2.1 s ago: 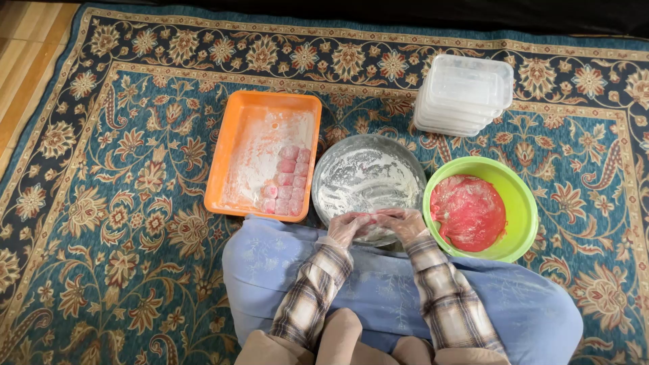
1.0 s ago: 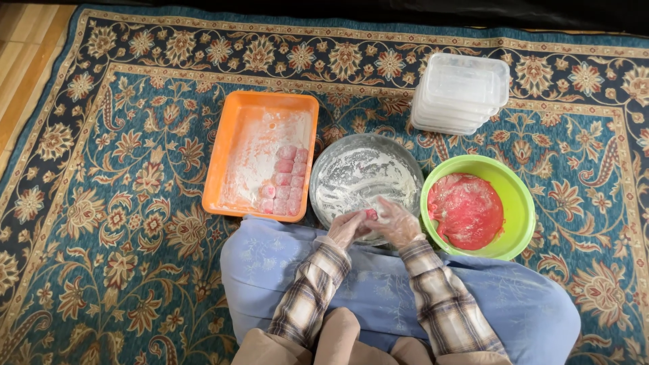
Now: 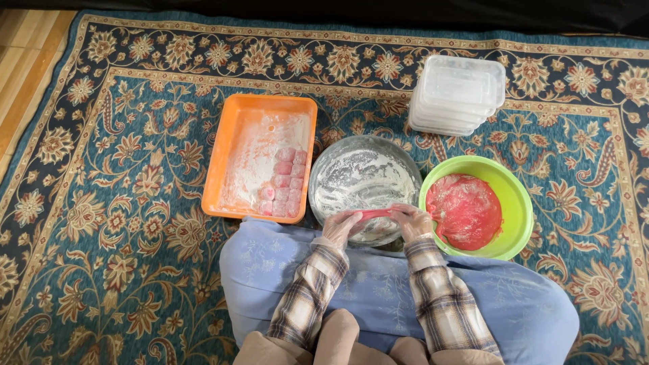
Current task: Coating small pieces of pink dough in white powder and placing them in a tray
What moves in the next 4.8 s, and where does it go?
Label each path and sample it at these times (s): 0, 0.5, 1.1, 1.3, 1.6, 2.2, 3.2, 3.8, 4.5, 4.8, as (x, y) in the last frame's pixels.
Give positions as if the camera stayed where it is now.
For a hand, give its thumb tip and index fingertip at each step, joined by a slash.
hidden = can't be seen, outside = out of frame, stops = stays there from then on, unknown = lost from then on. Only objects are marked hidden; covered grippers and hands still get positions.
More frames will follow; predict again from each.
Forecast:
small piece of pink dough: (374, 213) (357, 212) (370, 222) (369, 219) (369, 217) (370, 208) (361, 216) (373, 210) (364, 211) (365, 218)
right hand: (387, 213)/(390, 206) (373, 224)/(364, 206) (355, 232)/(364, 203) (363, 223)/(364, 215) (374, 214)/(376, 209) (378, 210)/(376, 201) (361, 219)/(362, 212) (384, 207)/(388, 202) (367, 222)/(368, 213) (359, 227)/(361, 207)

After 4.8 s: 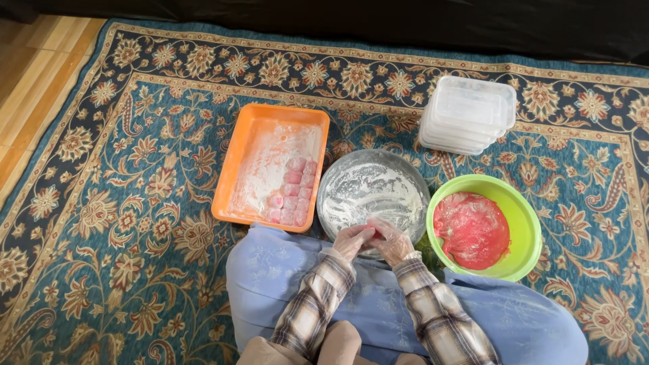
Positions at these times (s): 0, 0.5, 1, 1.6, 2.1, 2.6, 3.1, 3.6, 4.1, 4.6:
left hand: (378, 228)/(378, 226) (372, 226)/(368, 225) (370, 223)/(366, 221) (368, 220)/(369, 219) (372, 227)/(369, 228) (364, 221)/(361, 223) (375, 224)/(371, 217) (376, 227)/(375, 225) (373, 226)/(368, 226) (377, 226)/(377, 227)
right hand: (367, 241)/(369, 221) (384, 229)/(388, 222) (393, 226)/(397, 224) (382, 236)/(383, 213) (375, 232)/(377, 225) (400, 222)/(404, 219) (373, 228)/(372, 220) (391, 246)/(373, 231) (389, 228)/(392, 221) (381, 229)/(382, 221)

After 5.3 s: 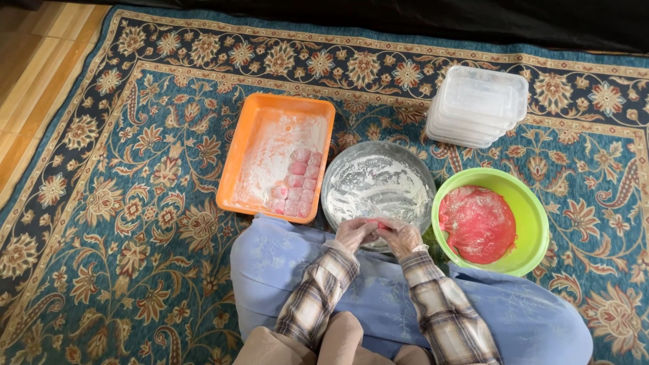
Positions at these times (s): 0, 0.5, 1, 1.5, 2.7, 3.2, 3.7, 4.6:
small piece of pink dough: (379, 225) (382, 219) (373, 213) (378, 222) (378, 215) (374, 217) (377, 223) (375, 215)
left hand: (379, 223)/(377, 222) (370, 215)/(365, 216) (379, 214)/(377, 213) (378, 218)/(379, 216) (378, 216)/(378, 215) (370, 215)/(371, 213) (376, 220)/(375, 221) (381, 221)/(379, 218)
right hand: (372, 231)/(374, 218) (399, 217)/(404, 212) (378, 218)/(374, 213) (375, 231)/(380, 208) (386, 227)/(383, 222) (386, 222)/(390, 207) (377, 224)/(377, 218) (385, 229)/(383, 210)

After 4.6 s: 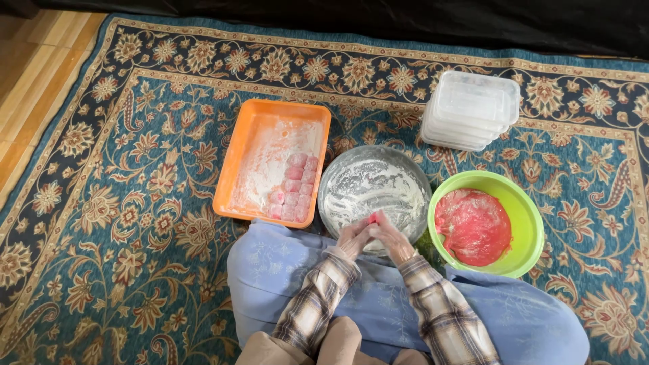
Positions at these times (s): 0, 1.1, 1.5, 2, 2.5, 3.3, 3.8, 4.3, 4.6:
small piece of pink dough: (373, 218) (377, 224) (381, 219) (364, 218) (355, 215) (356, 215) (369, 226) (374, 224) (383, 220)
left hand: (379, 224)/(377, 221) (373, 222)/(373, 222) (363, 218)/(361, 217) (371, 222)/(364, 216) (356, 212)/(353, 210) (356, 214)/(355, 211) (367, 213)/(373, 224) (373, 225)/(371, 224) (368, 219)/(364, 220)
right hand: (383, 232)/(381, 213) (386, 225)/(389, 219) (413, 217)/(410, 213) (381, 225)/(374, 219) (396, 213)/(400, 201) (379, 230)/(380, 226) (373, 226)/(377, 213) (376, 226)/(377, 221) (397, 214)/(402, 210)

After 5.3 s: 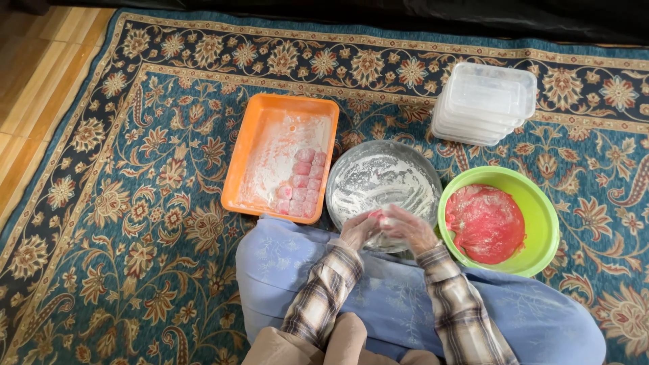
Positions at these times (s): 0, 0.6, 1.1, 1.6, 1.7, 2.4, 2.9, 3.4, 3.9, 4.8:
small piece of pink dough: (376, 216) (384, 221) (389, 215) (378, 214) (381, 216) (389, 218) (373, 213) (360, 210) (376, 219) (388, 220)
left hand: (384, 216)/(385, 210) (381, 217)/(379, 218) (381, 214)/(377, 212) (377, 214)/(376, 211) (381, 214)/(382, 211) (379, 215)/(375, 215) (381, 217)/(377, 213) (361, 207)/(355, 205) (377, 210)/(378, 215) (379, 217)/(372, 217)
right hand: (386, 230)/(386, 205) (388, 223)/(391, 215) (404, 217)/(406, 208) (391, 226)/(389, 202) (393, 226)/(397, 200) (405, 216)/(406, 210) (383, 229)/(378, 209) (365, 240)/(373, 235) (383, 222)/(381, 215) (400, 219)/(404, 213)

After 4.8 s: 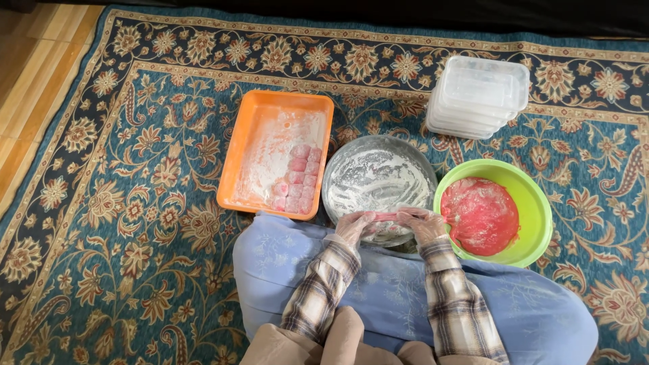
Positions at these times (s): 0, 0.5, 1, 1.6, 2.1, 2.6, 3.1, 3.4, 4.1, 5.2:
right hand: (396, 215)/(400, 209) (384, 221)/(391, 206) (401, 229)/(388, 214) (399, 215)/(403, 208) (383, 219)/(387, 201) (389, 232)/(381, 221) (390, 220)/(393, 214) (408, 211)/(412, 206) (384, 225)/(383, 204) (411, 214)/(416, 209)

